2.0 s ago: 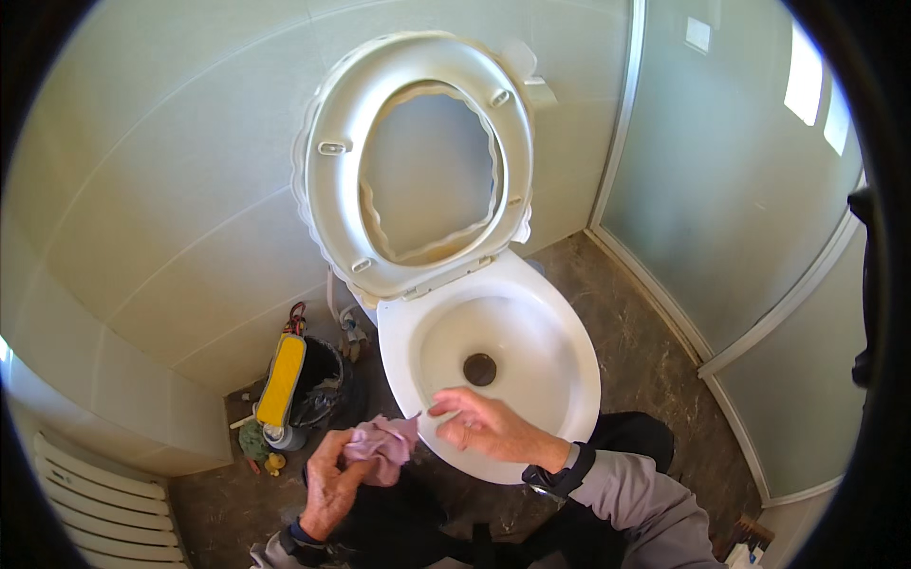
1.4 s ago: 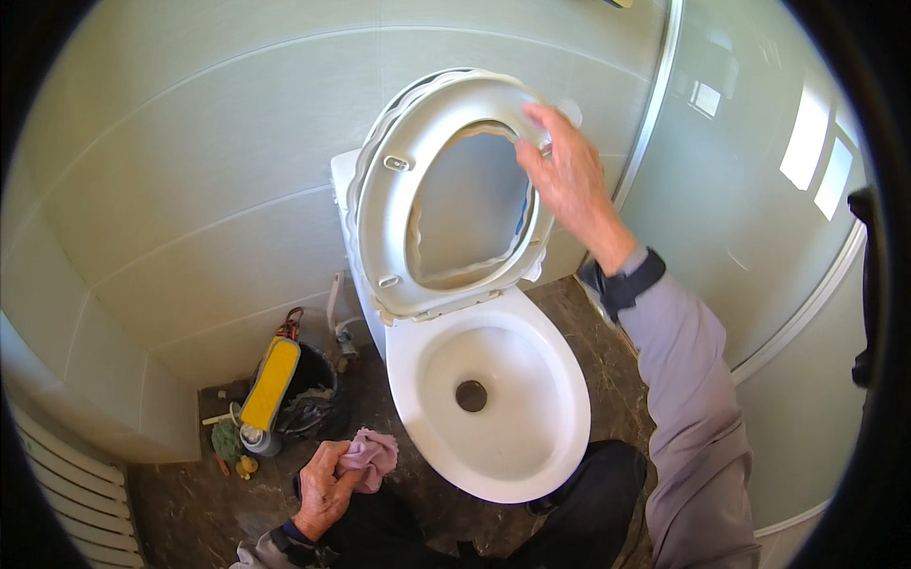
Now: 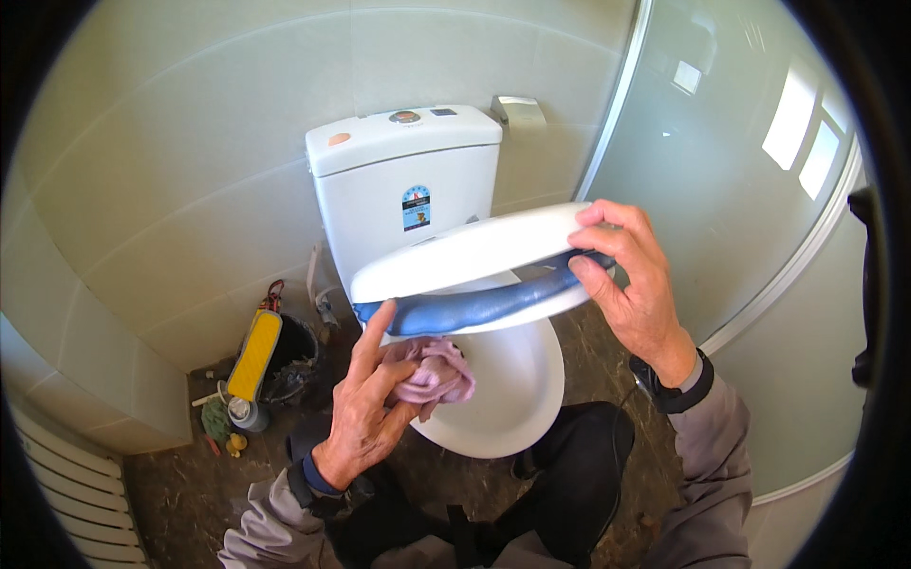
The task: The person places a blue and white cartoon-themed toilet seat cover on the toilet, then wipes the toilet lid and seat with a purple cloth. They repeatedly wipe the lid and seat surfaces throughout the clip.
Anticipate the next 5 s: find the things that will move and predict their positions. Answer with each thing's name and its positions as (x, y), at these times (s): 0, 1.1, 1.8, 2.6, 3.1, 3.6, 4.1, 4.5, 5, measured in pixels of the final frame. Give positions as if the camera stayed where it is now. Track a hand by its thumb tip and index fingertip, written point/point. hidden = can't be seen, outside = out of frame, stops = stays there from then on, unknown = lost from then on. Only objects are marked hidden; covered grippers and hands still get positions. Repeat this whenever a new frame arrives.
purple cloth: (431, 371) (453, 476) (450, 486) (448, 485) (445, 482) (447, 476) (461, 472) (499, 416) (432, 388)
white toilet lid: (470, 249) (454, 191) (413, 173) stops
toilet seat with blue and white cartoon cover: (477, 302) (475, 356) (466, 354) stops
left hand: (420, 394)/(414, 366) (432, 489)/(445, 466) (431, 492)/(433, 484) (430, 491)/(441, 476) (428, 486)/(437, 469) (427, 485)/(435, 465) (458, 482)/(457, 464) (428, 443)/(431, 427) (392, 432)/(394, 412)
right hand: (576, 263)/(580, 240) (526, 122)/(531, 111) (432, 39)/(436, 35) (508, 105)/(502, 69) (727, 358)/(716, 325) (526, 501)/(518, 458) (462, 484)/(461, 444) (502, 416)/(501, 388) (435, 385)/(434, 360)

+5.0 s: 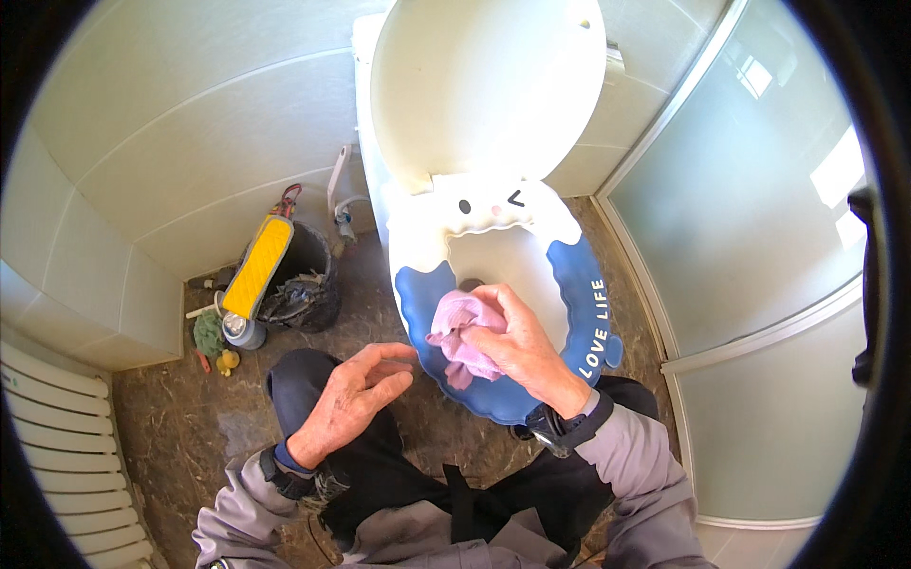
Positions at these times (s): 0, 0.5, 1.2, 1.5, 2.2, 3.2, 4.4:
purple cloth: (463, 334) (425, 220) (570, 207) (525, 185) (537, 170) (585, 195) (522, 190)
left hand: (408, 382)/(412, 356) (413, 405)/(430, 356) (385, 399)/(411, 362) (385, 395)/(409, 361) stops
right hand: (467, 333)/(469, 301) (435, 230)/(428, 205) (580, 210)/(575, 201) (534, 202)/(525, 184) (546, 175)/(547, 169) (585, 188)/(581, 182) (525, 181)/(521, 171)

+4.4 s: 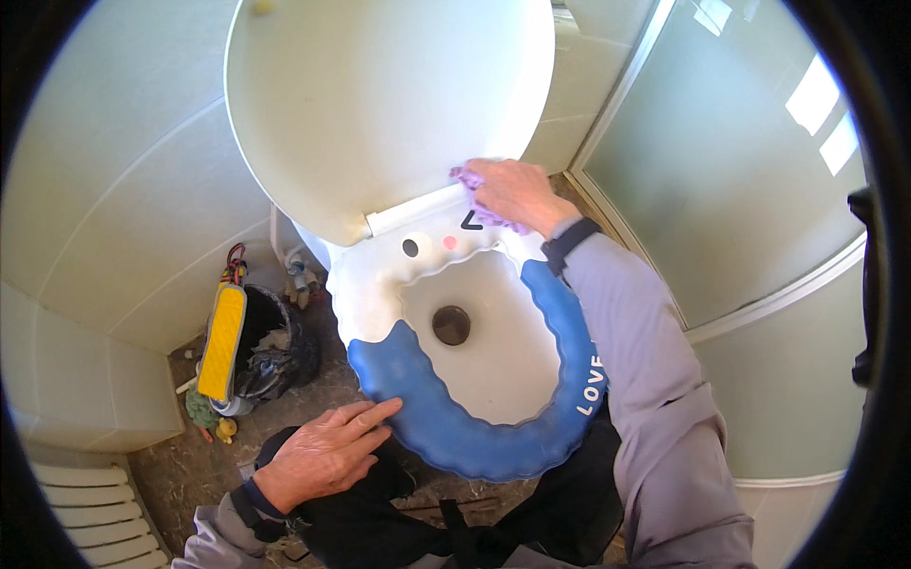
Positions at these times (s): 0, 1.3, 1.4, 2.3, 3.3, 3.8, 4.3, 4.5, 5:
purple cloth: (481, 199) (501, 217) (494, 193) (472, 201) (483, 213) (481, 209) (474, 206) (477, 210) (484, 204)
left hand: (370, 464)/(383, 434) (356, 462)/(364, 440) (355, 459)/(363, 439) stops
right hand: (481, 189)/(476, 177) (504, 201)/(500, 184) (505, 187)/(502, 172) (475, 185)/(461, 169) (490, 209)/(484, 196) (490, 198)/(479, 184) (477, 190)/(467, 175) (478, 191)/(471, 171) (486, 190)/(477, 173)

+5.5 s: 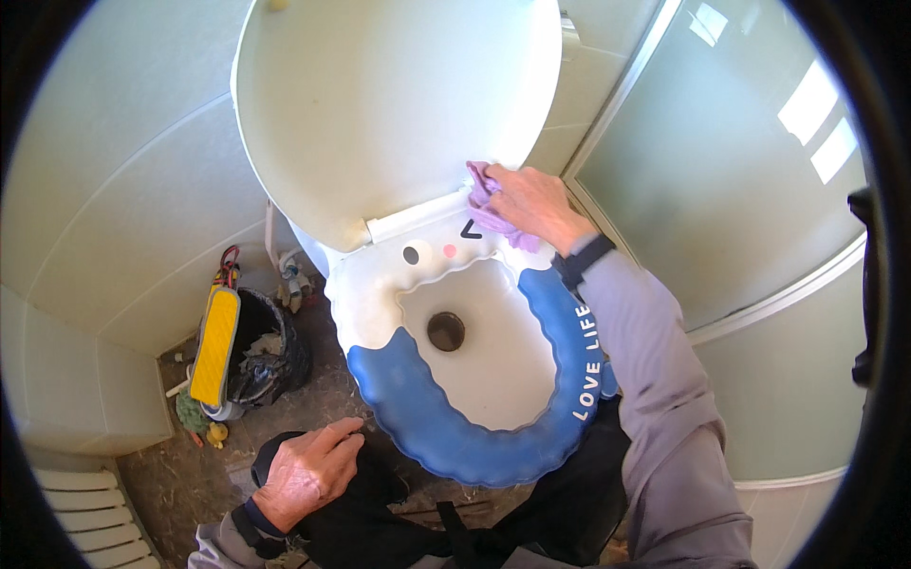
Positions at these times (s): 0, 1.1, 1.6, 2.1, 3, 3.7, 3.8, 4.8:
purple cloth: (487, 206) (485, 201) (453, 204) (435, 211) (561, 185) (472, 234) (470, 231) (461, 222)
right hand: (493, 197)/(492, 180) (495, 199)/(480, 182) (456, 193)/(459, 176) (434, 200)/(431, 191) (549, 161)/(549, 137) (472, 210)/(479, 203) (468, 209)/(476, 203) (456, 212)/(463, 202)

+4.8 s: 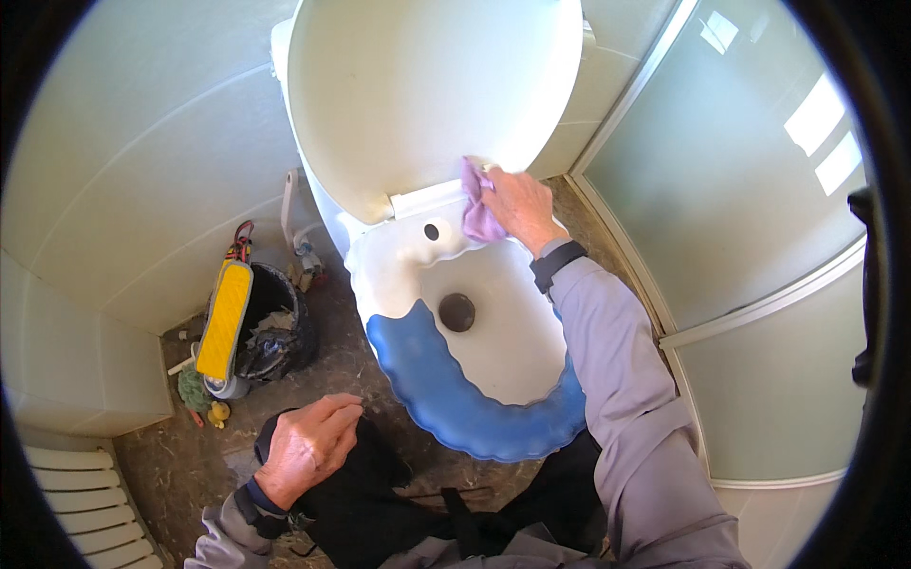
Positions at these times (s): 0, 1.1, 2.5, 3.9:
purple cloth: (478, 205) (419, 212) (413, 209) (357, 210)
right hand: (474, 195)/(481, 186) (422, 188)/(419, 180) (401, 176)/(402, 181) (360, 205)/(365, 194)

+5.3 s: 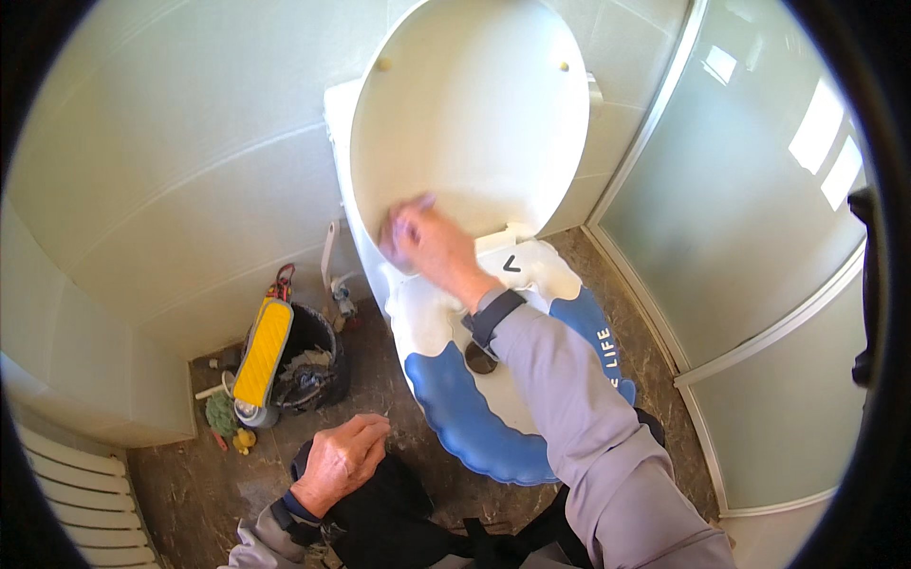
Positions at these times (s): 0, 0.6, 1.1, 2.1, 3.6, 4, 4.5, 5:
purple cloth: (401, 232) (535, 78) (453, 20) (442, 30) (391, 134) (409, 56) (357, 106) (384, 198)
right hand: (400, 250)/(402, 246) (546, 63)/(545, 65) (479, 9)/(489, 0) (446, 39)/(453, 17) (405, 130)/(405, 92) (421, 59)/(429, 40) (367, 127)/(369, 107) (402, 201)/(402, 189)

